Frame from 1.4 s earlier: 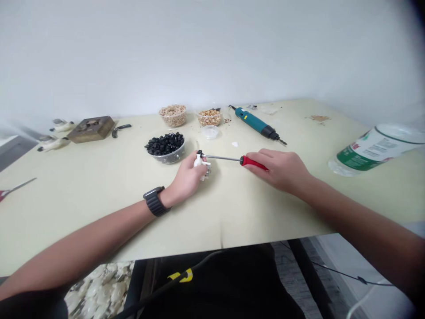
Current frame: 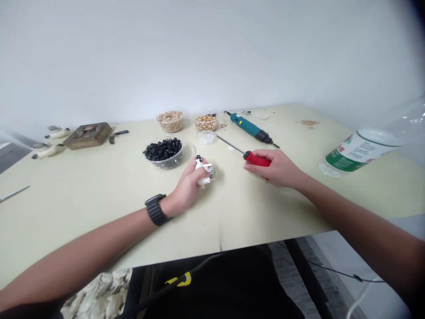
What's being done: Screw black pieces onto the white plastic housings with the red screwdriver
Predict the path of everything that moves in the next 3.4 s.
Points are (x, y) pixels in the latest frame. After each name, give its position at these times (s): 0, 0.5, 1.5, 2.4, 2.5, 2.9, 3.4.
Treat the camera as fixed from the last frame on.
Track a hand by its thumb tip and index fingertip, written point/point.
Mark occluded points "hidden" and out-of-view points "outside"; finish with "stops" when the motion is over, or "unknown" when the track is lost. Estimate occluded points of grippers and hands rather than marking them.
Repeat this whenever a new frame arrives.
red screwdriver: (249, 157) (226, 158) (241, 151) (238, 155) (237, 155) (234, 156) (231, 160)
white plastic housing with black piece: (205, 172) (214, 172) (234, 175) (232, 178) (231, 178) (227, 176) (225, 178)
left hand: (210, 173)/(207, 167) (221, 163)/(213, 167) (223, 174)/(218, 182) (220, 177)/(215, 183) (219, 178)/(215, 181) (218, 177)/(218, 171) (222, 185)/(224, 169)
right hand: (242, 169)/(246, 168) (219, 174)/(222, 170) (238, 169)/(234, 164) (235, 173)/(232, 167) (234, 175)/(232, 168) (229, 178)/(229, 168) (225, 177)/(228, 172)

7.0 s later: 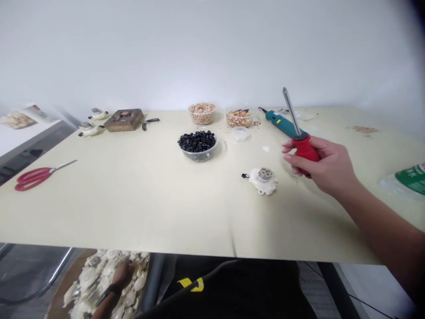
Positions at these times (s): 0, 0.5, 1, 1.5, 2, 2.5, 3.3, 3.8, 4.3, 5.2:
red screwdriver: (301, 143) (300, 145) (270, 157) (294, 140) (285, 147) (275, 148) stops
white plastic housing with black piece: (263, 181) (263, 181) (258, 175) (261, 154) stops
white plastic housing: hidden hidden hidden (242, 173) (238, 168) stops
right hand: (282, 156)/(287, 149) (280, 161)/(285, 157) (262, 170)/(268, 167) (280, 149)/(282, 146) (278, 158)/(285, 151) (276, 163)/(283, 146) (278, 161)/(291, 149) stops

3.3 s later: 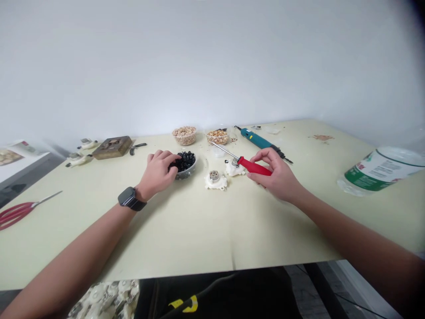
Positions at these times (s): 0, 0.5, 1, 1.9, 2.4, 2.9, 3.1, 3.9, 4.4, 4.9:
left hand: (174, 165)/(182, 161) (176, 166)/(184, 165) (176, 163)/(183, 167) (185, 160)/(188, 165) (193, 159)/(184, 167) (189, 163)/(184, 168) (187, 162)/(183, 166) (181, 154)/(180, 153) (178, 155)/(180, 156) (183, 150)/(189, 147)

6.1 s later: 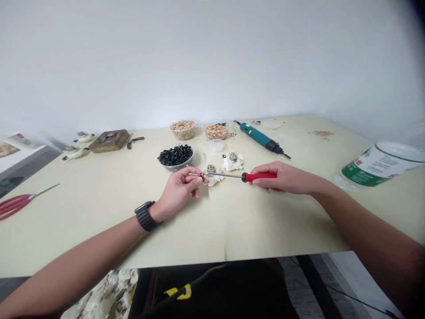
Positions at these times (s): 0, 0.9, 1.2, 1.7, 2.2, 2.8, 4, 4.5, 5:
red screwdriver: (246, 177) (245, 179) (244, 179) (243, 180) (243, 180) (241, 182) (237, 181) (236, 177) (234, 177)
left hand: (208, 177)/(201, 176) (207, 176)/(204, 177) (206, 177)/(204, 176) (206, 176)/(201, 177) (207, 176)/(202, 178) (201, 176)/(204, 175) (196, 176)/(197, 181) stops
right hand: (251, 184)/(251, 186) (249, 185)/(251, 189) (248, 185)/(250, 189) (247, 186)/(250, 189) (248, 187)/(248, 189) (246, 186)/(247, 193) (243, 188)/(241, 183) (244, 185)/(242, 175) (247, 183)/(242, 176)

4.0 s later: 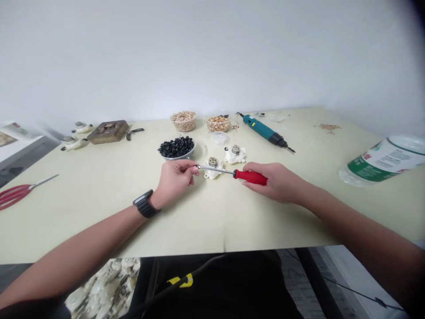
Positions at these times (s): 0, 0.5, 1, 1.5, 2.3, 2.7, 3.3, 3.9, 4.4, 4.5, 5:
red screwdriver: (238, 174) (238, 170) (236, 170) (240, 171) (248, 168) stops
small black piece: (198, 167) (198, 166) (196, 164) (200, 168) (208, 164) stops
left hand: (197, 168)/(198, 173) (197, 168)/(199, 172) (197, 167)/(197, 171) (199, 169)/(201, 174) (209, 164)/(211, 169) (207, 163)/(210, 169) (206, 165)/(210, 170) (206, 166)/(210, 170) (206, 165)/(209, 170) stops
right hand: (245, 181)/(243, 176) (246, 178)/(244, 168) (250, 177)/(244, 170) (250, 176)/(248, 168) (258, 176)/(255, 173) (261, 172)/(258, 166) (259, 176)/(259, 171) (259, 177)/(256, 173) (258, 173)/(257, 168) (258, 175)/(258, 170) (258, 176)/(254, 169)

